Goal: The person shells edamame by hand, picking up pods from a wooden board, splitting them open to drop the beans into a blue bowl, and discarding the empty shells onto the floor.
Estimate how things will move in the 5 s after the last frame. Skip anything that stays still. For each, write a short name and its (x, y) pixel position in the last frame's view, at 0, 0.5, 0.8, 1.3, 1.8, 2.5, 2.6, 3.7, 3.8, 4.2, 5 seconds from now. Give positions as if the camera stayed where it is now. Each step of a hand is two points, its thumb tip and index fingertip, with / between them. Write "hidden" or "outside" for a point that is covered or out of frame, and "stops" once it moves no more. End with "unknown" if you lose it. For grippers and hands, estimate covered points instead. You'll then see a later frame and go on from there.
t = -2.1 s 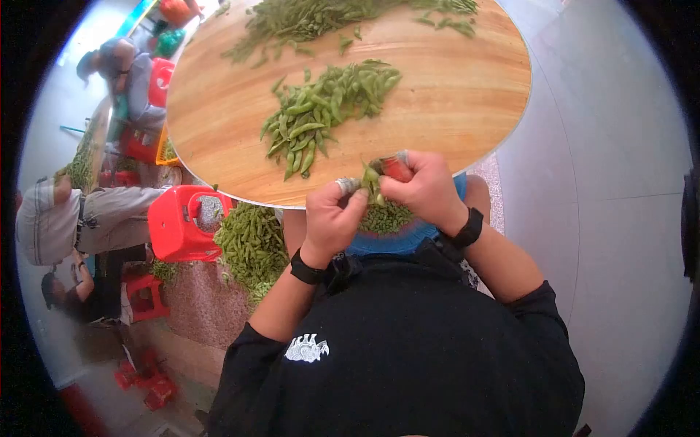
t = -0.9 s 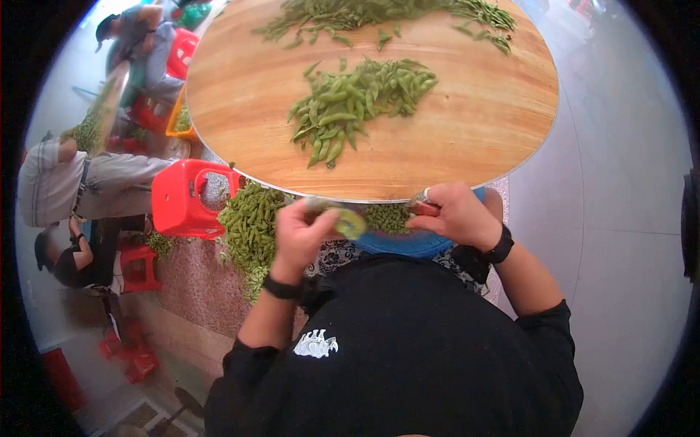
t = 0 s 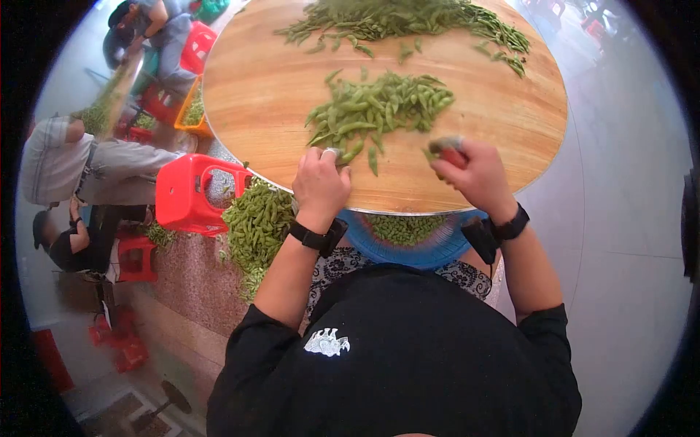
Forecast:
green edamame pod: (350, 154) (342, 164) (367, 184) (390, 160) (390, 168) (378, 169) (380, 170) (411, 188) (417, 188) (422, 199) (419, 214)
small red shelling tool: (452, 157) (441, 163) (435, 167) (422, 174) (422, 185) (430, 191) (432, 193) (450, 200) (450, 194) (446, 203) (448, 205)
left hand: (344, 169)/(335, 158) (342, 174)/(343, 165) (367, 192)/(372, 174) (367, 151)/(374, 150) (385, 166)/(387, 159) (377, 168)/(380, 165) (379, 170)/(381, 166) (410, 200)/(413, 198) (416, 201)/(417, 204) (419, 215)/(414, 222) (404, 205)/(406, 210)
right hand: (437, 163)/(436, 150) (370, 158)/(371, 153) (380, 197)/(377, 194) (418, 176)/(408, 175) (412, 189)/(411, 188) (415, 193)/(421, 197) (416, 193)/(424, 199) (436, 203)/(441, 210) (436, 197)/(444, 194) (434, 206)/(443, 206) (434, 206)/(440, 199)

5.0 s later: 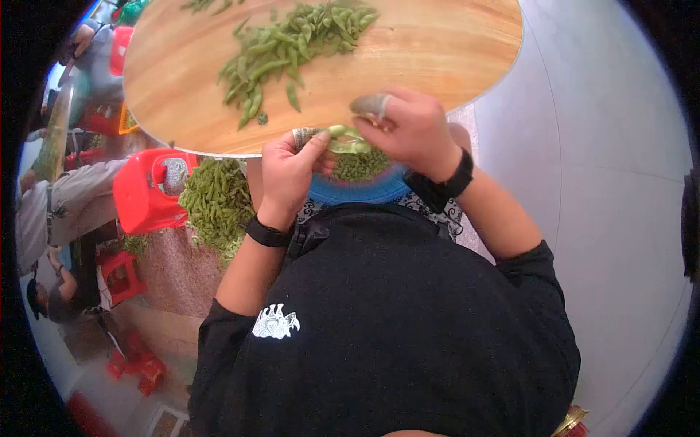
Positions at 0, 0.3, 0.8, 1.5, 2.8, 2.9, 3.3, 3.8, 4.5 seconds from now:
green edamame pod: (346, 140) (349, 155) (328, 135) (190, 197) hidden hidden hidden hidden hidden
green edamame pod: (293, 96) (293, 96) (293, 96) (293, 96) (293, 94) (296, 94) (306, 96) (338, 140) hidden
small red shelling tool: (374, 121) (365, 129) (372, 135) hidden (344, 95) (344, 97) (344, 97) (359, 119) (356, 112)
left hand: (325, 134)/(331, 139) (330, 145)/(335, 147) (310, 134)/(317, 128) (204, 196)/(195, 187) (273, 86)/(276, 86) (273, 85)/(277, 83) (286, 92)/(286, 87) (324, 146)/(319, 137) (250, 119)/(250, 110)
right hand: (357, 126)/(362, 116) (350, 144)/(350, 127) (354, 141)/(361, 124) (336, 117)/(333, 110) (324, 95)/(330, 98) (326, 97)/(339, 103) (327, 100)/(339, 102) (342, 131)/(351, 142) (281, 88)/(282, 72)

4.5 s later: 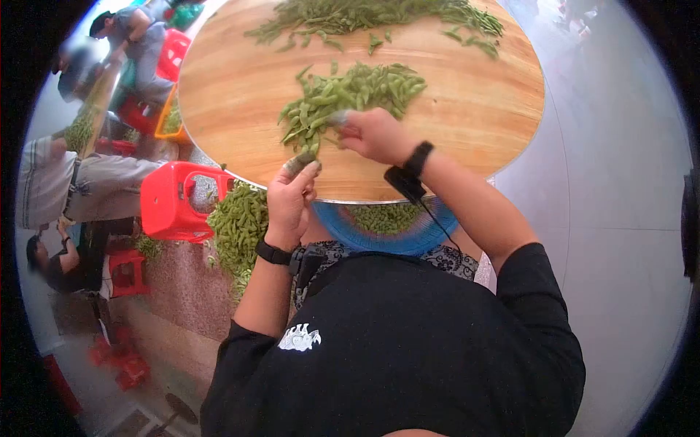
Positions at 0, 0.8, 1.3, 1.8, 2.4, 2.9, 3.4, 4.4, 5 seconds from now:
green edamame pod: (312, 151) (371, 162) (392, 190) (269, 197) hidden hidden hidden hidden hidden
green edamame pod: hidden hidden hidden hidden hidden (376, 154) (383, 162) (383, 172) (384, 170)
small red shelling tool: (411, 181) (411, 174) hidden hidden hidden (430, 169) (424, 182) (424, 188) (424, 190)
left hand: (314, 166)/(313, 158) (353, 156)/(361, 152) (382, 194)/(382, 187) (257, 184)/(268, 173) (304, 144)/(311, 144) (368, 152)/(375, 148) (375, 163)/(382, 154) (384, 175)/(386, 164) (398, 174)/(395, 164)
right hand: (342, 144)/(345, 130) (393, 174)/(398, 178) (399, 183)/(394, 193) (403, 200)/(413, 188) (382, 134)/(389, 131) (413, 170)/(414, 170) (412, 177)/(407, 164) (412, 185)/(412, 181) (413, 187)/(418, 190)

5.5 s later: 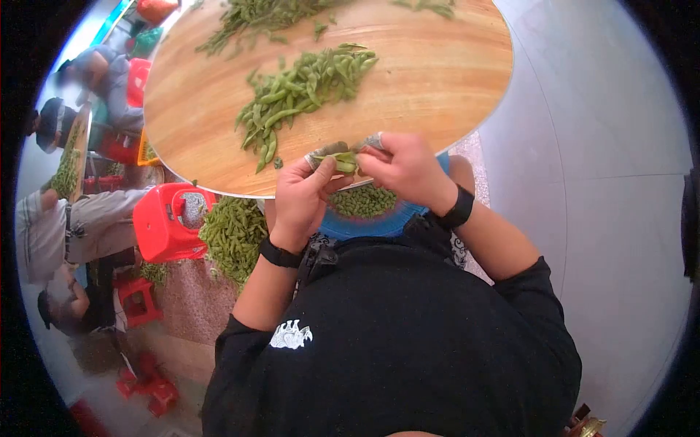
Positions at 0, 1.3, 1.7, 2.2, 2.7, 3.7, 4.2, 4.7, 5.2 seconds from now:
green edamame pod: hidden (254, 157) (289, 160) (315, 154) (340, 176) hidden hidden hidden hidden
green edamame pod: hidden hidden hidden hidden (274, 156) (290, 154) (297, 154) (302, 158) (300, 167)
small red shelling tool: (376, 154) hidden (322, 151) (351, 159) hidden hidden (350, 155) (359, 160) (355, 168)
left hand: (332, 160)/(341, 147) (257, 163)/(249, 157) (288, 165)/(287, 154) (301, 154)/(301, 147) (327, 180)/(327, 177) (282, 155)/(278, 147) (309, 155)/(310, 139) (301, 160)/(308, 141) (311, 169)/(308, 152)
right hand: (364, 161)/(365, 160) (332, 203)/(335, 188) (302, 163)/(311, 152) (338, 159)/(330, 152) (347, 165)/(346, 180) (354, 188)/(368, 184) (336, 157)/(347, 156) (345, 163)/(338, 162) (342, 169)/(340, 167)

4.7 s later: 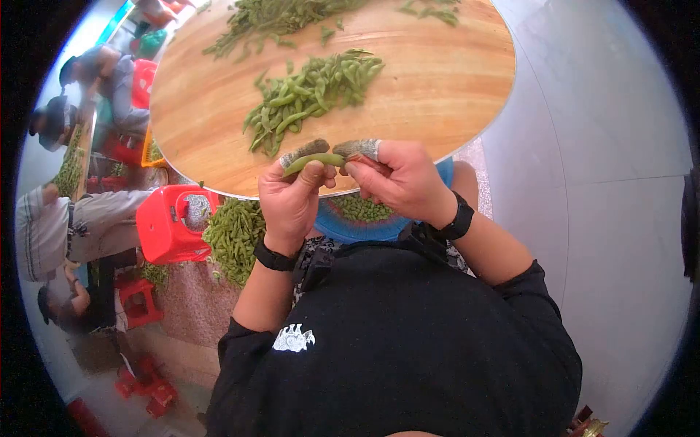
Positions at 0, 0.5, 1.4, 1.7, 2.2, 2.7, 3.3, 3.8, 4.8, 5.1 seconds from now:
green edamame pod: (314, 161) (312, 169) (315, 148) (317, 153) (335, 164) (357, 168) (361, 177) (347, 185) (346, 179) (349, 187)
small red shelling tool: (369, 164) (366, 171) hidden hidden (375, 163) (380, 150) (380, 157) (374, 177) (372, 173) (396, 186)
left hand: (312, 163)/(319, 144) (322, 172)/(319, 155) (333, 153)/(331, 147) (334, 163)/(330, 149) (331, 165)/(339, 159) (345, 172)/(353, 162) (343, 177)/(350, 174) (350, 192)/(349, 187) (339, 178)/(341, 171) (329, 181)/(329, 175)
right hand: (355, 166)/(348, 165) (353, 171)/(351, 169) (351, 171)/(365, 171) (349, 175)/(363, 176) (357, 169)/(380, 177) (370, 162)/(380, 164) (367, 168)/(369, 160) (353, 192)/(353, 176) (351, 185)/(352, 175) (377, 196)/(379, 175)

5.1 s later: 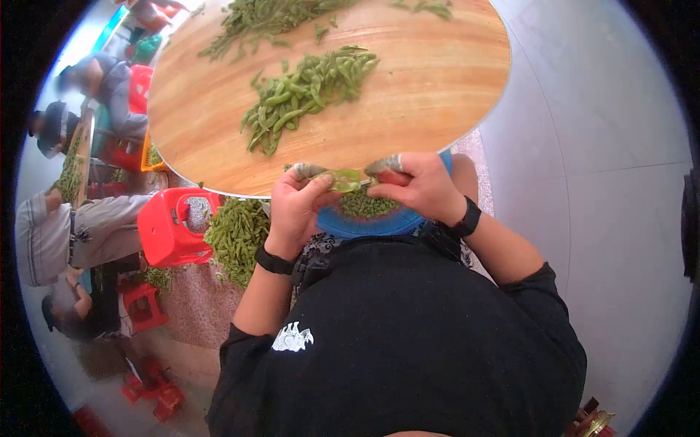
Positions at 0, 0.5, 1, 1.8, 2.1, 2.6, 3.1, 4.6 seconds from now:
green edamame pod: hidden hidden hidden (306, 134) (311, 152) (316, 161) (331, 153) hidden
small red shelling tool: (393, 178) (374, 180) (372, 167) (367, 145) (364, 163) (370, 159) (379, 160) hidden
left hand: (326, 175)/(326, 170) (337, 186)/(329, 175) (228, 210)/(218, 191) (290, 134)/(294, 121) (295, 156)/(297, 144) (305, 166)/(303, 149) (348, 158)/(342, 146) (289, 137)/(275, 134)
right hand: (374, 188)/(375, 168) (357, 188)/(359, 170) (381, 205)/(394, 199) (352, 150)/(348, 137) (349, 166)/(349, 169) (352, 164)/(346, 174) (367, 153)/(368, 151) (359, 214)/(380, 200)

